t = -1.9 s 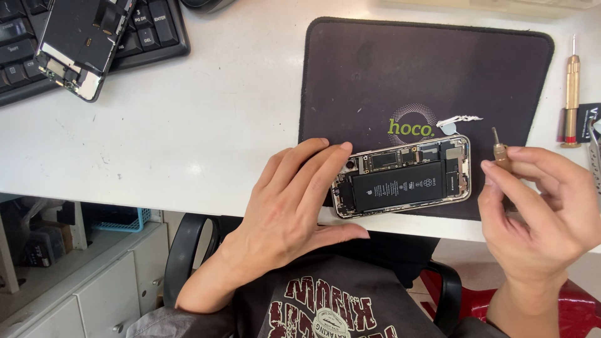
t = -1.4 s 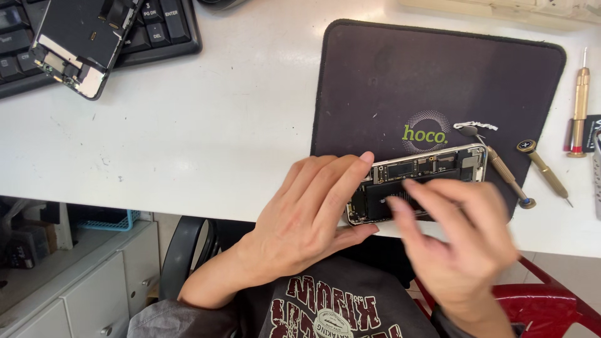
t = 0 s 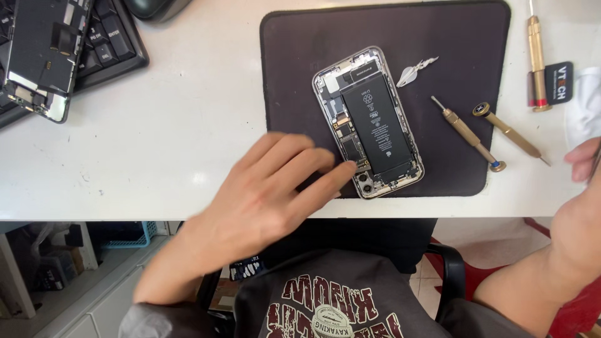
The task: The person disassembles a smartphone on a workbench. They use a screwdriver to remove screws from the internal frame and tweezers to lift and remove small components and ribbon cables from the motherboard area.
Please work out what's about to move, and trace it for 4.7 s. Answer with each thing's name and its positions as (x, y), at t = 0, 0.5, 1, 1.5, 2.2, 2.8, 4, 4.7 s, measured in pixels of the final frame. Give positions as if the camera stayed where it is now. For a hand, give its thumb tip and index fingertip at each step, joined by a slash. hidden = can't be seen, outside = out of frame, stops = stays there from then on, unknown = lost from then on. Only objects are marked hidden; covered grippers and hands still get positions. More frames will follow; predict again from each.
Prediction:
curved metal tweezers: (595, 164) (456, 176) (447, 176) (412, 205) (399, 197) (389, 191) (410, 188) (411, 204)
small metal bracket plate: hidden hidden hidden hidden hidden (360, 169) (385, 169) (379, 181)
left hand: (330, 194)/(350, 159) (356, 179)/(376, 163) (354, 186)/(373, 163) (374, 177)/(366, 165) (373, 173)/(365, 162) (350, 179)/(370, 158) (350, 184)/(379, 155) (380, 207)/(391, 179)
right hand: (539, 156)/(557, 131) (453, 173)/(457, 150) (438, 180)/(443, 158) (394, 201)/(403, 185) (381, 191)/(390, 181) (384, 193)/(388, 183) (407, 196)/(407, 183) (408, 210)/(409, 196)

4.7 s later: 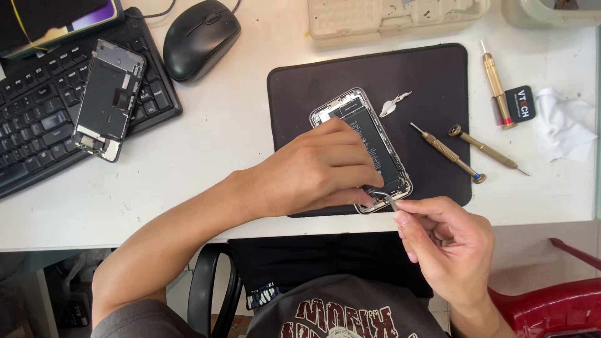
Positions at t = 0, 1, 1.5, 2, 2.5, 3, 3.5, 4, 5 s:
opened smartphone body with battery: (362, 150) (355, 154) (355, 154) (355, 154) (358, 146) (361, 144) (350, 165) (344, 166) (343, 165)
curved metal tweezers: (397, 209) (454, 194) (448, 194) (455, 192) (415, 194) (413, 190) (401, 201) (396, 200) (395, 202)
right hand: (401, 217)/(400, 205) (455, 198)/(462, 187) (450, 200)/(455, 190) (454, 200)/(460, 191) (415, 191)/(412, 176) (410, 192)/(410, 178) (404, 205)/(406, 187) (401, 205)/(400, 185) (400, 206)/(398, 185)

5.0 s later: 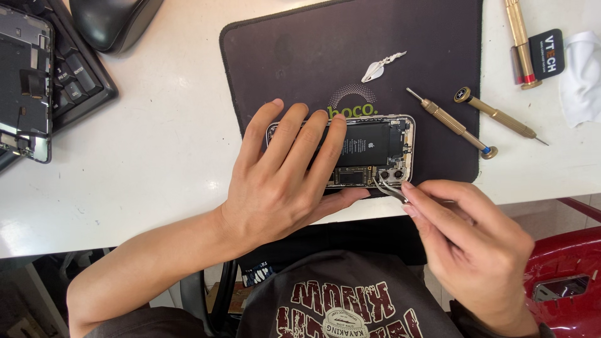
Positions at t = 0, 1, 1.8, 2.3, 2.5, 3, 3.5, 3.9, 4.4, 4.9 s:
curved metal tweezers: (406, 198) (409, 192) (407, 193) (406, 196) (406, 196) (406, 195) (403, 199) (406, 202) (426, 207) (423, 208)
left hand: (366, 188)/(335, 120) (363, 189)/(335, 122) (365, 191)/(336, 122) (366, 191)/(337, 122) (365, 192)/(336, 123) (366, 192)/(337, 122) (366, 192)/(338, 123) (368, 192)/(339, 122) (332, 208)/(316, 153) (301, 204)/(320, 183)
right hand: (411, 202)/(410, 179) (423, 197)/(407, 176) (412, 208)/(404, 182) (418, 201)/(405, 179) (419, 200)/(404, 179) (418, 201)/(405, 179) (414, 211)/(406, 186) (413, 208)/(410, 187) (421, 205)/(423, 185) (405, 203)/(412, 181)

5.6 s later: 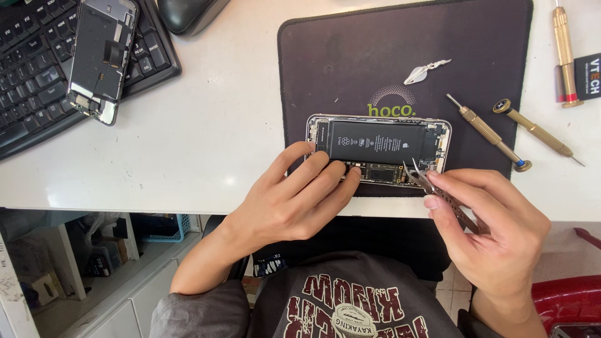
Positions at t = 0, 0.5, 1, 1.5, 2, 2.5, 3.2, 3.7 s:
opened smartphone body with battery: (377, 151) (376, 152) (371, 152) (369, 150) (367, 151) (370, 149) (367, 158) (354, 159)
curved metal tweezers: (446, 200) (396, 190) (377, 185) (375, 180) (386, 184) (378, 179) (465, 189) (427, 169)
left hand: (335, 183)/(351, 169) (339, 189)/(339, 169) (335, 186)/(336, 168) (331, 186)/(334, 168) (331, 186)/(333, 169) (324, 187)/(331, 172) (355, 192)/(362, 112) (408, 219)/(352, 171)
right hand: (429, 194)/(438, 171) (408, 197)/(399, 175) (394, 193)/(380, 179) (390, 181)/(371, 171) (391, 186)/(373, 170) (382, 184)/(368, 168) (460, 178)/(460, 169) (425, 170)/(427, 154)

